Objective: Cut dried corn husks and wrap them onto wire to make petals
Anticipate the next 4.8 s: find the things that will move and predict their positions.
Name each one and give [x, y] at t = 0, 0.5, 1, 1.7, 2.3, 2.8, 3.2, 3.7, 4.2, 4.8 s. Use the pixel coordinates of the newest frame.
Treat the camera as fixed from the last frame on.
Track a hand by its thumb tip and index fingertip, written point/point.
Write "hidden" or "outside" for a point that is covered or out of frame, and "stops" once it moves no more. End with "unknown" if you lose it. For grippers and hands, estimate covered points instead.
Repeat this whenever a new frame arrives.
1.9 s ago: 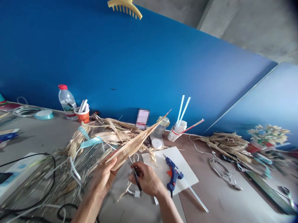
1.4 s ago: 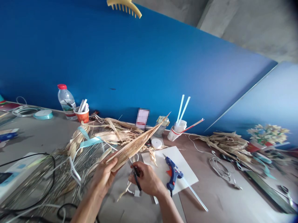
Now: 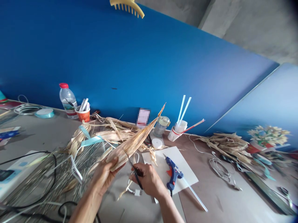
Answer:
black-handled scissors: [136, 172] [135, 170] [135, 170] [141, 171] [138, 172] [139, 169] [137, 170] [136, 170] [139, 170] [145, 157]
wide dried corn husk: [129, 148] [131, 153] [120, 163] [117, 155] [117, 158] [121, 164] [122, 161] [124, 161] [123, 163] [119, 154]
left hand: [119, 158]/[118, 153] [124, 159]/[122, 155] [124, 159]/[124, 156] [115, 157]/[117, 150] [114, 159]/[116, 155] [120, 160]/[119, 157] [119, 160]/[120, 157] [119, 163]/[124, 160] [120, 164]/[124, 161] [122, 155]/[126, 156]
right hand: [132, 177]/[133, 176] [133, 175]/[133, 175] [133, 175]/[134, 173] [137, 180]/[137, 177] [137, 174]/[132, 179] [141, 169]/[132, 174] [139, 174]/[129, 174] [133, 173]/[132, 166] [132, 174]/[133, 167] [140, 160]/[140, 153]

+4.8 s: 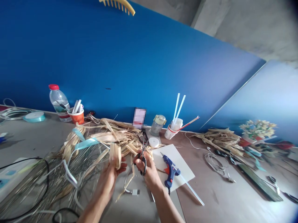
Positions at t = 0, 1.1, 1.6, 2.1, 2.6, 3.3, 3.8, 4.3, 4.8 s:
black-handled scissors: [142, 157] [145, 159] [145, 157] [144, 161] [143, 164] [151, 161] stops
wide dried corn husk: [115, 155] [133, 166] [119, 154] [119, 154] [118, 154] [131, 167] [129, 169] [142, 159] [133, 166]
left hand: [118, 157]/[122, 157] [129, 167]/[128, 165] [116, 157]/[114, 158] [115, 157]/[113, 160] [114, 157]/[112, 158] [124, 162]/[125, 161] [120, 159]/[119, 160] [115, 157]/[114, 162] [128, 164]/[125, 169]
right hand: [137, 160]/[137, 153] [139, 164]/[135, 156] [140, 159]/[141, 152] [146, 161]/[147, 148] [145, 163]/[142, 156] [130, 161]/[127, 162] [127, 167]/[126, 166] [140, 156]/[140, 154] [132, 164]/[131, 162]

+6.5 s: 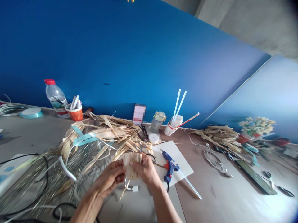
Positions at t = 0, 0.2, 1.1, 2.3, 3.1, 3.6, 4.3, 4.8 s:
black-handled scissors: [151, 157] [151, 157] [151, 157] [151, 157] [142, 164] [153, 154] [129, 165] [128, 166]
wide dried corn husk: [132, 165] [132, 165] [137, 161] [144, 183] [146, 187] stops
narrow corn husk strip: hidden hidden [123, 158] [118, 149] [119, 152] [117, 151] [120, 151] [120, 154]
left hand: [128, 167]/[127, 169] [129, 167]/[128, 168] [127, 162]/[128, 158] [122, 157]/[119, 152] [124, 157]/[120, 158] [122, 156]/[120, 159] [123, 157]/[121, 161] [123, 157]/[121, 161]
right hand: [130, 162]/[130, 162] [129, 162]/[129, 164] [133, 158]/[134, 156] [145, 171]/[144, 158] [143, 164]/[146, 156] [154, 155]/[151, 147] [128, 171]/[125, 168] [126, 173]/[123, 170]

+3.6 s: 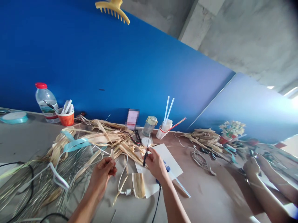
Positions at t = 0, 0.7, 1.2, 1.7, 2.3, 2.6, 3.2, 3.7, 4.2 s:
black-handled scissors: [146, 155] [124, 165] [123, 167] [121, 167] [123, 166] [138, 154] [136, 158] [132, 163] [128, 168]
narrow corn husk strip: [112, 154] [114, 154] [115, 157] [115, 159] [115, 161] [122, 164] [122, 164] [124, 164] [113, 160]
left hand: [117, 159]/[114, 162] [118, 160]/[115, 164] [118, 160]/[116, 164] [117, 160]/[115, 165] [117, 160]/[115, 163] [123, 163]/[120, 167] [120, 162]/[118, 165] [124, 163]/[123, 165] [114, 158]/[112, 160]
right hand: [147, 157]/[144, 150] [122, 174]/[119, 171] [120, 175]/[117, 173] [120, 175]/[116, 173] [123, 173]/[119, 169] [132, 160]/[134, 151] [131, 162]/[132, 154] [129, 163]/[130, 159] [129, 175]/[124, 164]

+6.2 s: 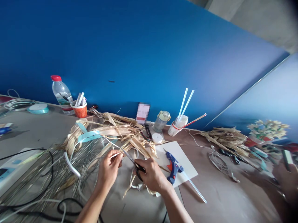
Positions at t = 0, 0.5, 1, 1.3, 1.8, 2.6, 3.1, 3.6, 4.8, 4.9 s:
black-handled scissors: [136, 166] [145, 154] [145, 158] stops
narrow corn husk strip: [120, 155] [124, 154] [127, 154] [131, 154] [134, 153] [145, 147] [146, 148] [148, 147] [139, 151] [139, 151]
thin metal wire: hidden hidden hidden hidden hidden hidden hidden [123, 145] [134, 155] [134, 155]
left hand: [124, 154]/[122, 156] [123, 153]/[123, 152] [125, 154]/[127, 152] [125, 153]/[129, 153] [128, 155]/[133, 151] [115, 147]/[116, 143] [125, 159]/[125, 162] [123, 154]/[125, 156] [131, 161]/[134, 156] [131, 161]/[134, 156]
right hand: [140, 171]/[136, 173] [146, 159]/[147, 147] [147, 161]/[145, 153] [140, 159]/[137, 153] [135, 151]/[135, 156] [144, 148]/[143, 151] [144, 148]/[143, 153] [145, 147]/[145, 152] [140, 150]/[141, 155] [140, 150]/[141, 155]

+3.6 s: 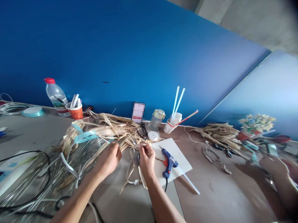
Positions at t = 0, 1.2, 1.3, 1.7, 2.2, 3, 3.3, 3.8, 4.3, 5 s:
narrow corn husk strip: [142, 144] [135, 149] [135, 149] [132, 147] [133, 149] [129, 142] [127, 141] [126, 141] stops
thin metal wire: [119, 144] [129, 153] [129, 153] [128, 151] [130, 153] [126, 148] [124, 147] [123, 147] stops
left hand: [119, 152]/[121, 155] [127, 158]/[130, 154] [127, 158]/[130, 154] [126, 155]/[129, 152] [128, 157]/[131, 153] [125, 153]/[128, 148] [124, 152]/[125, 147] [123, 151]/[125, 146] stops
right hand: [140, 145]/[140, 150] [135, 148]/[137, 153] [135, 148]/[136, 153] [134, 147]/[133, 150] [133, 150]/[132, 155] [137, 147]/[135, 148] [144, 147]/[141, 145] [142, 153]/[138, 148] [143, 158]/[139, 150] [143, 153]/[138, 148]

